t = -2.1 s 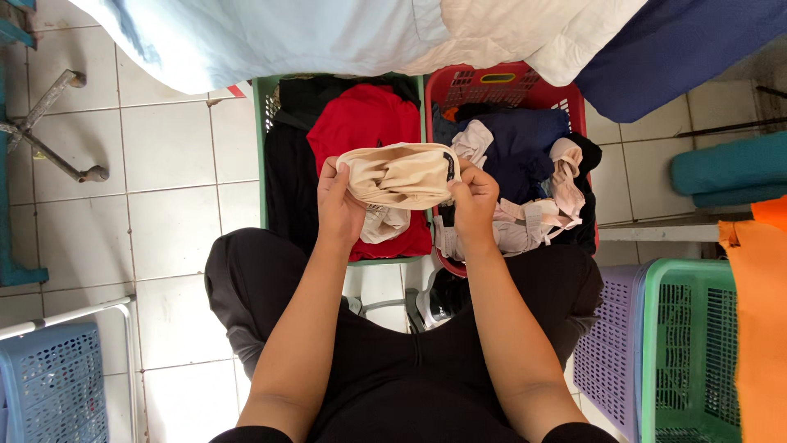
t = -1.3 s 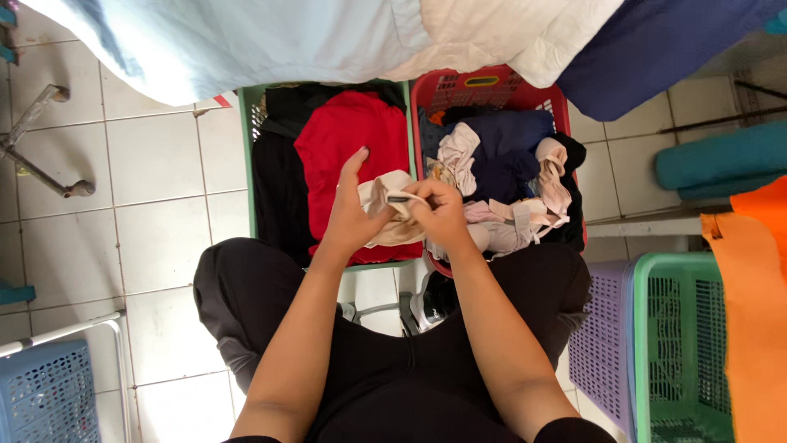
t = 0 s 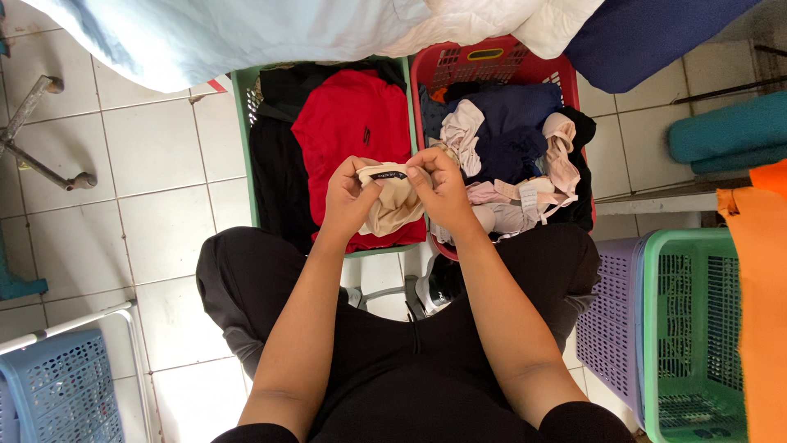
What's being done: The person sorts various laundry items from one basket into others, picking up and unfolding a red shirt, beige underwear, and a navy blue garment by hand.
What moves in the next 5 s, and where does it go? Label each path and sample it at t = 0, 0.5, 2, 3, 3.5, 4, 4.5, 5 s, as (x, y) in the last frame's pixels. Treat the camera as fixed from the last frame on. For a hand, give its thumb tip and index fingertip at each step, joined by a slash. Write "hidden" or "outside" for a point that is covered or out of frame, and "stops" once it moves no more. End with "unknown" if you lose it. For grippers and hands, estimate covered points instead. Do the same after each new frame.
beige printed shirt: (393, 201) (393, 201) (394, 186) (409, 210) (430, 183) (441, 168) (432, 170) (415, 215)
left hand: (382, 182)/(370, 182) (386, 176)/(372, 182) (356, 166)/(344, 177) (416, 159)/(421, 161) (401, 127)/(401, 137) (352, 145)/(363, 124) (357, 139)/(364, 134) (413, 170)/(423, 175)
right hand: (409, 167)/(409, 163) (398, 178)/(400, 171) (467, 157)/(466, 141) (441, 192)/(436, 136) (455, 164)/(470, 161) (516, 142)/(521, 133) (531, 137)/(527, 137) (419, 203)/(435, 133)

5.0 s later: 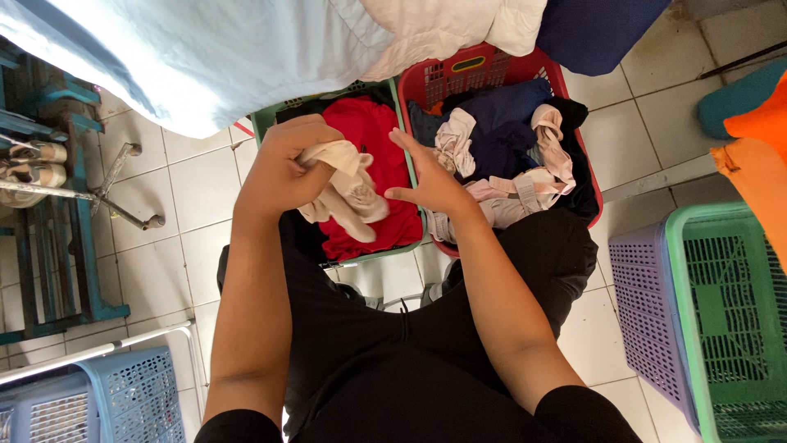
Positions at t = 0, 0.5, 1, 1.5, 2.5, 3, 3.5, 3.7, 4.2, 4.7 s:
beige printed shirt: (346, 187) (363, 173) (361, 158) (374, 155) (382, 168) (398, 172) (374, 162) (381, 165) (404, 166) (380, 170)
left hand: (338, 149)/(346, 152) (309, 131)/(315, 124) (290, 160)/(295, 143) (283, 160)/(290, 154) (296, 135)/(317, 134) (405, 187)/(393, 158) (370, 159)/(360, 137) (341, 124)/(323, 110) (371, 160)/(367, 145) (335, 148)/(317, 134)
right hand: (386, 193)/(392, 129) (411, 175)/(412, 169) (450, 129)/(442, 129) (483, 120)/(471, 135) (451, 134)/(463, 141) (403, 163)/(421, 129) (387, 191)/(384, 160) (390, 173)/(386, 155) (435, 138)/(424, 125) (435, 133)/(470, 102)

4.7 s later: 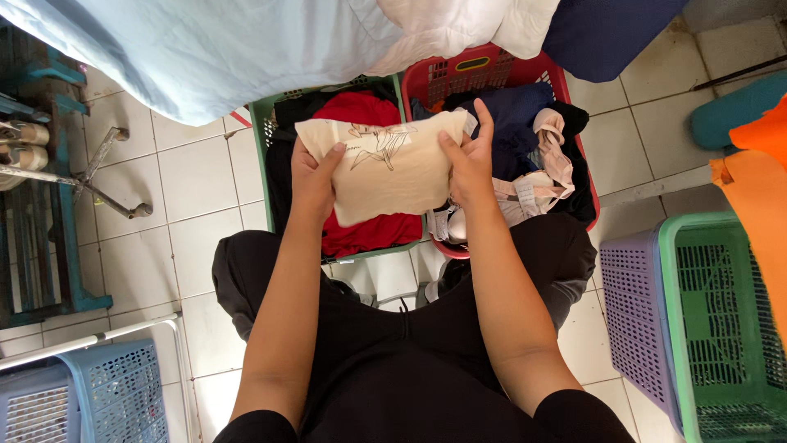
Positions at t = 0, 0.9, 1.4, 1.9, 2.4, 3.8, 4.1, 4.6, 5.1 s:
beige printed shirt: (386, 166) (385, 165) (387, 159) (383, 162) (433, 157) (368, 150) (374, 157) (366, 155) (356, 144)
left hand: (342, 142)/(323, 127) (321, 147)/(277, 131) (322, 167)/(303, 149) (314, 177)/(292, 157) (349, 206)/(344, 200) (363, 223)/(360, 197) (369, 236)/(366, 207) (365, 233)/(358, 205) (400, 185)/(403, 164)
right hand: (443, 132)/(479, 102) (457, 130)/(458, 107) (463, 139)/(463, 111) (470, 132)/(471, 129) (513, 120)/(509, 109) (365, 202)/(374, 177) (374, 218)/(385, 195) (414, 211)/(419, 203) (457, 191)/(468, 178)

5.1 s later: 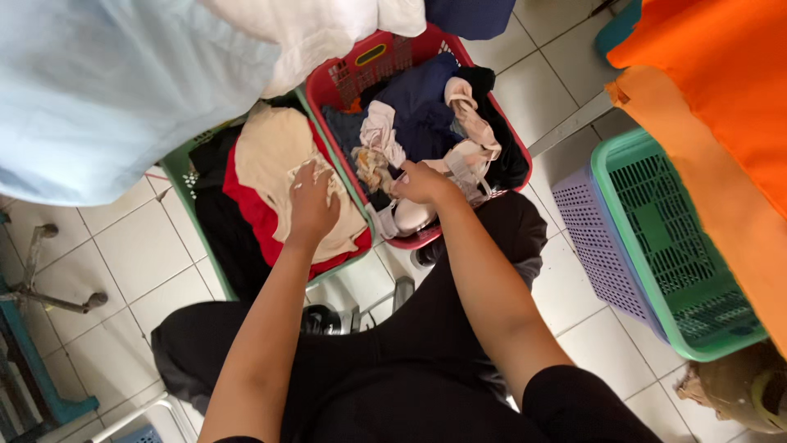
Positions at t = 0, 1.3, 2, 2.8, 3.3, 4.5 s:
navy blue underwear: (424, 129) (424, 101) (401, 124) (407, 102) (416, 117) (383, 201)
left hand: (335, 198)/(331, 177) (410, 92)/(412, 80) (352, 102)/(329, 105) (347, 96)/(344, 77) (356, 111)/(342, 98) (340, 232)/(337, 229)
right hand: (392, 187)/(402, 169) (419, 155)/(451, 126) (456, 131)/(469, 107) (477, 104)/(483, 100) (474, 114)/(489, 94) (447, 146)/(441, 137)

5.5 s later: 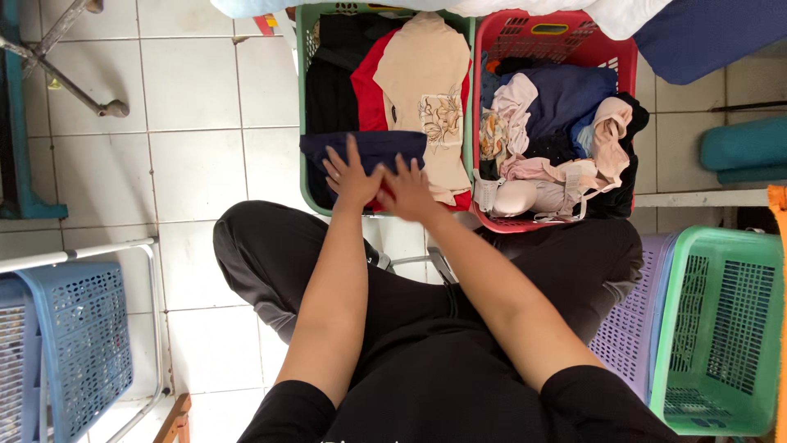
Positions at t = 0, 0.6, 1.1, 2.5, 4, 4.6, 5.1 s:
cream patterned pants: (492, 134) (492, 134) (492, 134) (536, 146) (641, 140) (599, 125) (531, 125)
left hand: (377, 166)/(346, 138) (391, 178)/(362, 152) (400, 156)/(385, 123) (543, 147)/(534, 112) (620, 142)/(615, 101) (559, 93)/(569, 88) (477, 105)/(486, 91)
right hand: (378, 191)/(382, 160) (390, 200)/(401, 170) (451, 181)/(445, 172) (542, 140)/(546, 139) (701, 148)/(712, 141) (672, 136)/(671, 122) (608, 131)/(592, 113)

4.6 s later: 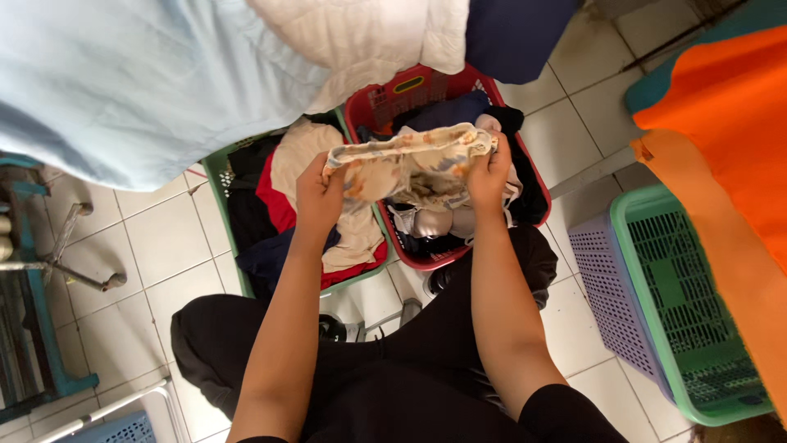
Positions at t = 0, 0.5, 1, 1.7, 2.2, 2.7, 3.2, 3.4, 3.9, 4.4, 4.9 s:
cream patterned pants: (409, 166) (350, 190) (316, 218) (301, 207) (286, 207) (289, 210) (277, 212) (275, 211) (285, 198) (308, 208) (314, 224)
left hand: (343, 164)/(350, 157) (283, 199)/(284, 187) (254, 215)/(259, 217) (259, 222)/(227, 206) (278, 243)/(267, 236) (278, 225)/(255, 218) (211, 219)/(193, 214) (192, 218)/(171, 226) (295, 233)/(260, 233) (262, 218)/(249, 213) (253, 234)/(237, 236)
right hand: (493, 143)/(483, 134) (423, 166)/(408, 156) (351, 223)/(348, 194) (351, 180)/(347, 166) (317, 189)/(312, 176) (312, 246)/(301, 218) (403, 191)/(404, 190) (416, 151)/(418, 153) (274, 198)/(308, 183) (355, 171)/(350, 160) (371, 195)/(376, 187)

